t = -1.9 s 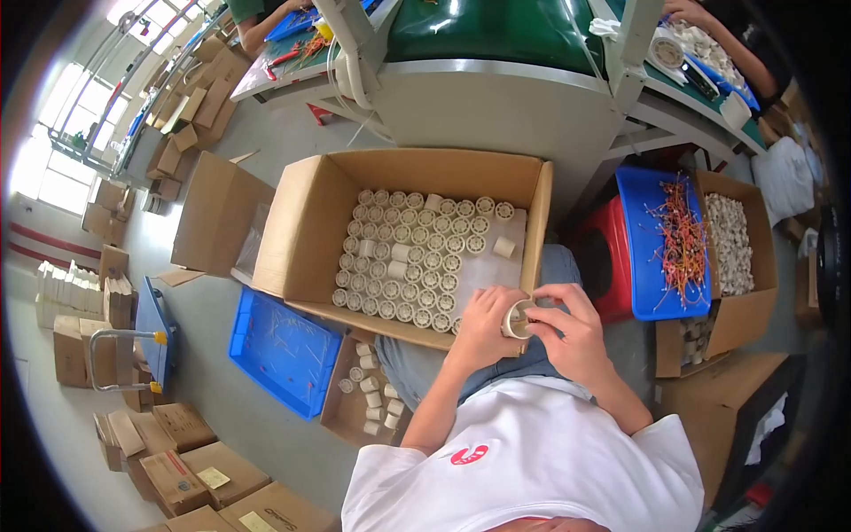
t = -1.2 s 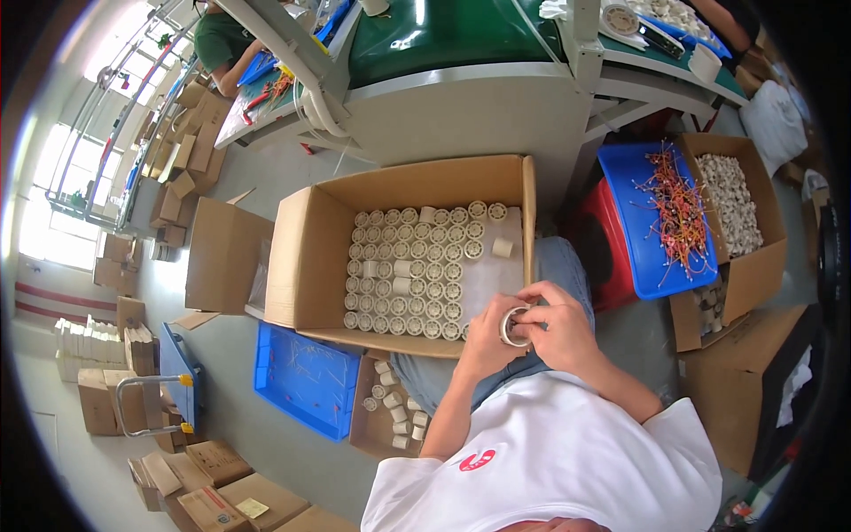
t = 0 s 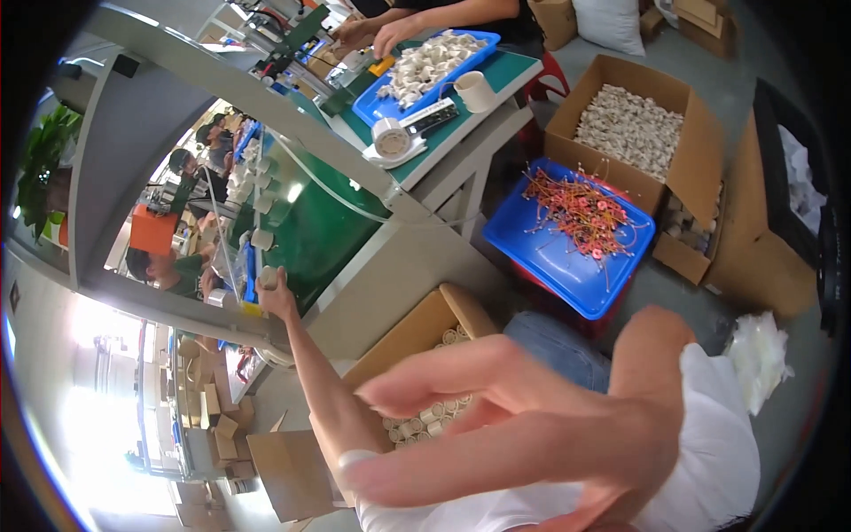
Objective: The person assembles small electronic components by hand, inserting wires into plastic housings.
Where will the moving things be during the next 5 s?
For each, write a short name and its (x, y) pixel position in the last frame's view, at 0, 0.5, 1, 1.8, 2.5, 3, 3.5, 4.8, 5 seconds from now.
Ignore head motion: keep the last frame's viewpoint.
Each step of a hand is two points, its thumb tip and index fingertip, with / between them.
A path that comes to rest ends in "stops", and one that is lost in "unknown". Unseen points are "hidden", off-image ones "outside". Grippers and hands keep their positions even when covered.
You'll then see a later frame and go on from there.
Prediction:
white plastic housing: hidden hidden hidden (465, 396) (489, 431) (464, 447) (482, 421) (495, 424) (493, 424)
red component with orange wires: hidden hidden hidden (581, 218) (495, 384) (499, 393) (498, 406) (499, 422) (497, 422)
left hand: (283, 268)/(262, 276) (358, 317)/(340, 314) (480, 393)/(474, 386) (469, 386)/(464, 378) (512, 417)/(485, 412) (480, 455)/(469, 423) (503, 417)/(472, 403) (518, 416)/(492, 405) (515, 416)/(490, 406)
right hand: outside/(405, 503) (588, 207)/(584, 183) (552, 216)/(554, 212) (585, 224)/(580, 212) (505, 381)/(494, 374) (510, 394)/(496, 388) (507, 406)/(493, 398) (503, 427)/(495, 422) (502, 425)/(494, 421)

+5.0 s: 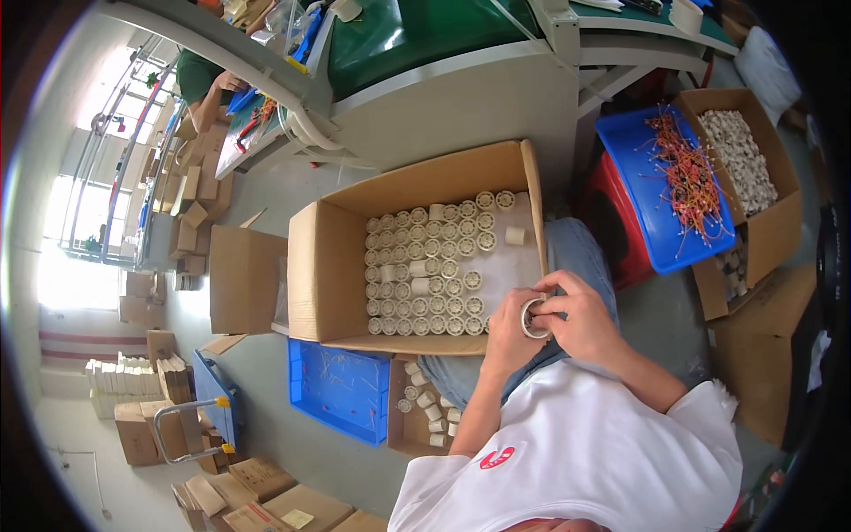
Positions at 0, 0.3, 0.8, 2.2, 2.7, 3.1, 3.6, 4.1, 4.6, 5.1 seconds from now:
white plastic housing: (536, 318) (535, 323) (539, 319) (353, 21) (341, 19) stops
white plastic housing: (515, 235) (515, 235) (515, 235) (515, 235) (515, 235) (512, 242) (503, 245) (536, 328) (503, 342) (494, 326)
red component with orange wires: hidden hidden hidden hidden hidden hidden (704, 181) (552, 301) (548, 302) (540, 318)
left hand: (547, 321)/(536, 295) (546, 322)/(537, 301) (542, 320)/(540, 302) (379, 37)/(340, 27) (497, 181)/(488, 161) (514, 254)/(515, 235) (510, 261)/(494, 231) (554, 324)/(536, 304) (533, 344)/(507, 322) (517, 314)/(486, 303)
right hand: (539, 324)/(534, 315) (538, 326)/(533, 321) (534, 323)/(532, 320) (639, 284)/(641, 266) (675, 213)/(676, 203) (670, 178)/(672, 178) (705, 181)/(705, 175) (558, 305)/(550, 293) (553, 311)/(543, 294) (545, 327)/(539, 311)

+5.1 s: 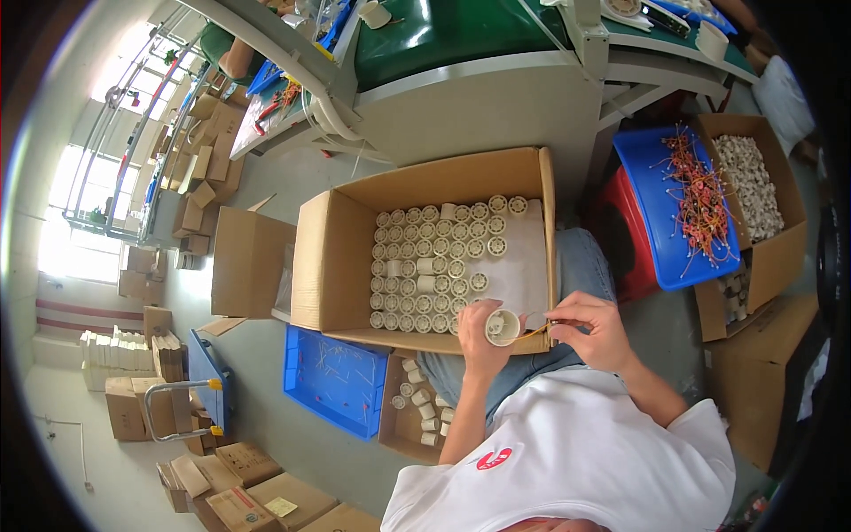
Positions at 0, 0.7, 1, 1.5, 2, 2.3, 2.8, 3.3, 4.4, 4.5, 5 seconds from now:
white plastic housing: (501, 327) (527, 328) (532, 329) (532, 328) (537, 328) (539, 324) (463, 117) (373, 13) outside stops
white plastic housing: (496, 225) (496, 225) (496, 225) (496, 225) (496, 225) (496, 225) (496, 225) (496, 225) (495, 225) (494, 224) (495, 252)
red component with orange wires: (548, 323) (528, 327) hidden hidden hidden hidden hidden hidden hidden hidden hidden
red component with orange wires: hidden hidden hidden hidden hidden hidden hidden hidden (692, 232) (694, 240) (632, 257)
left hand: (524, 317)/(495, 304) (535, 326)/(522, 306) (534, 326)/(531, 309) (539, 324)/(527, 305) (540, 323)/(533, 306) (544, 326)/(534, 305) (475, 157)/(443, 125) (379, 41)/(334, 30) (501, 232)/(500, 220) (499, 233)/(496, 222) (491, 266)/(495, 242)
right hand: (552, 332)/(547, 316) (534, 333)/(529, 325) (532, 335)/(528, 329) (535, 330)/(526, 324) (535, 330)/(530, 324) (536, 329)/(532, 322) (610, 272)/(613, 242) (658, 278)/(668, 252) (695, 240)/(695, 228) (694, 250)/(697, 238) (643, 261)/(642, 244)

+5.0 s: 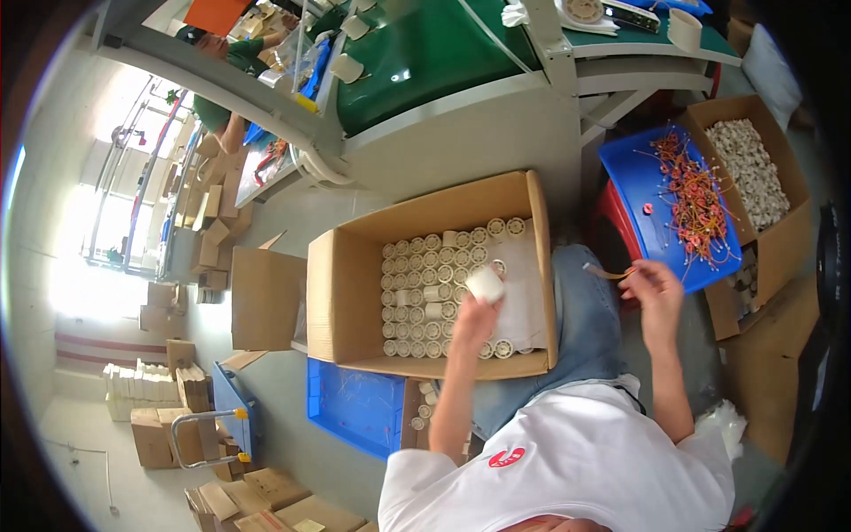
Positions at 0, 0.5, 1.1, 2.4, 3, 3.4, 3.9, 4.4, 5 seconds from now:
white plastic housing: (485, 283) (534, 357) (508, 349) (518, 344) (526, 352) (528, 347) (528, 346) (534, 331) (342, 78)
red component with orange wires: (622, 274) (576, 305) (575, 310) (530, 349) hidden hidden hidden hidden hidden
left hand: (483, 296)/(488, 271) (560, 357)/(539, 333) (534, 338)/(505, 325) (528, 340)/(513, 318) (537, 346)/(527, 326) (536, 343)/(529, 323) (539, 344)/(530, 325) (539, 332)/(531, 309) (373, 73)/(331, 69)
right hand: (633, 277)/(632, 260) (584, 305)/(578, 290) (580, 318)/(578, 303) (538, 357)/(536, 346) (530, 356)/(528, 348) (529, 351)/(526, 343) (531, 349)/(526, 341) (533, 337)/(528, 328) (652, 226)/(651, 214)

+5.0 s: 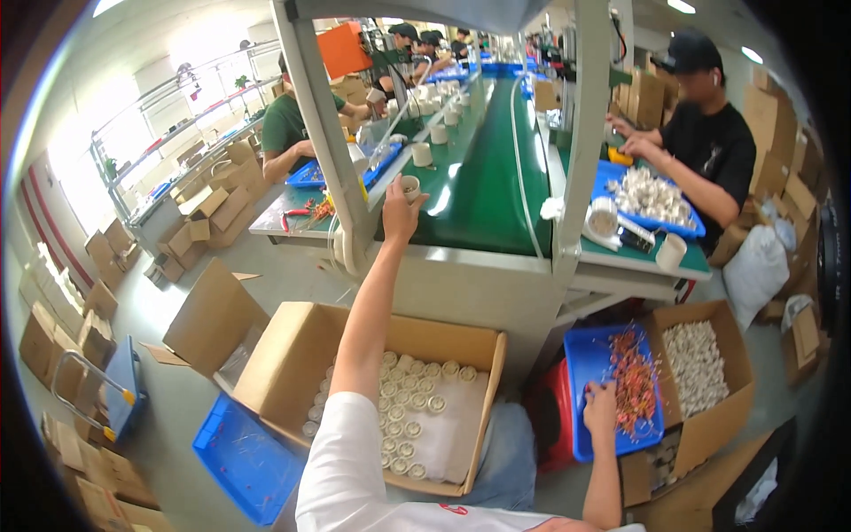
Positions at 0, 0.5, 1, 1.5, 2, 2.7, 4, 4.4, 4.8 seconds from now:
white plastic housing: (468, 374) (468, 374) (470, 363) (447, 394) (459, 466) (438, 461) (454, 470) stops
red component with orange wires: hidden (621, 393) (611, 421) (541, 416) (490, 450) (476, 464) hidden hidden hidden
left hand: (428, 196)/(400, 173) (455, 336)/(447, 322) (478, 372)/(477, 364) (464, 408)/(462, 389) (475, 481)/(466, 461) (453, 462)/(436, 439) (466, 469)/(461, 453) stops
right hand: (589, 397)/(591, 388) (616, 397)/(623, 386) (610, 427)/(615, 416) (553, 420)/(553, 405) (491, 454)/(489, 443) (475, 470)/(481, 458) (457, 473)/(455, 465) (458, 473)/(454, 464) (454, 470)/(449, 460)

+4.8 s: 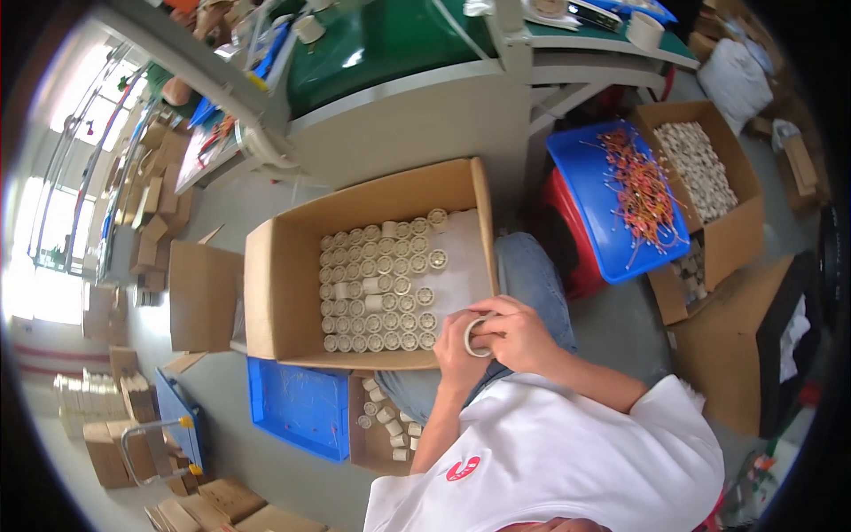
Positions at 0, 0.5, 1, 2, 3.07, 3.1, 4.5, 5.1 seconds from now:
white plastic housing: (479, 336) (334, 410) hidden hidden hidden hidden hidden hidden
white plastic housing: (437, 259) (437, 259) (437, 259) (432, 250) (446, 321) (450, 319) (479, 327) (481, 332)
red component with orange wires: hidden hidden hidden (686, 230) (537, 292) (537, 296) (482, 327) hidden
left hand: (490, 325)/(477, 313) (336, 396)/(327, 410) (319, 393)/(305, 409) (439, 259)/(423, 243) (473, 322)/(442, 302) (472, 322)/(438, 300) (489, 321)/(474, 302) (490, 329)/(477, 310)
right hand: (480, 340)/(471, 331) (629, 226)/(630, 219) (632, 204)/(636, 203) (686, 233)/(694, 222) (537, 299)/(533, 281) (539, 303)/(534, 283) (483, 332)/(479, 323) (484, 337)/(477, 329)

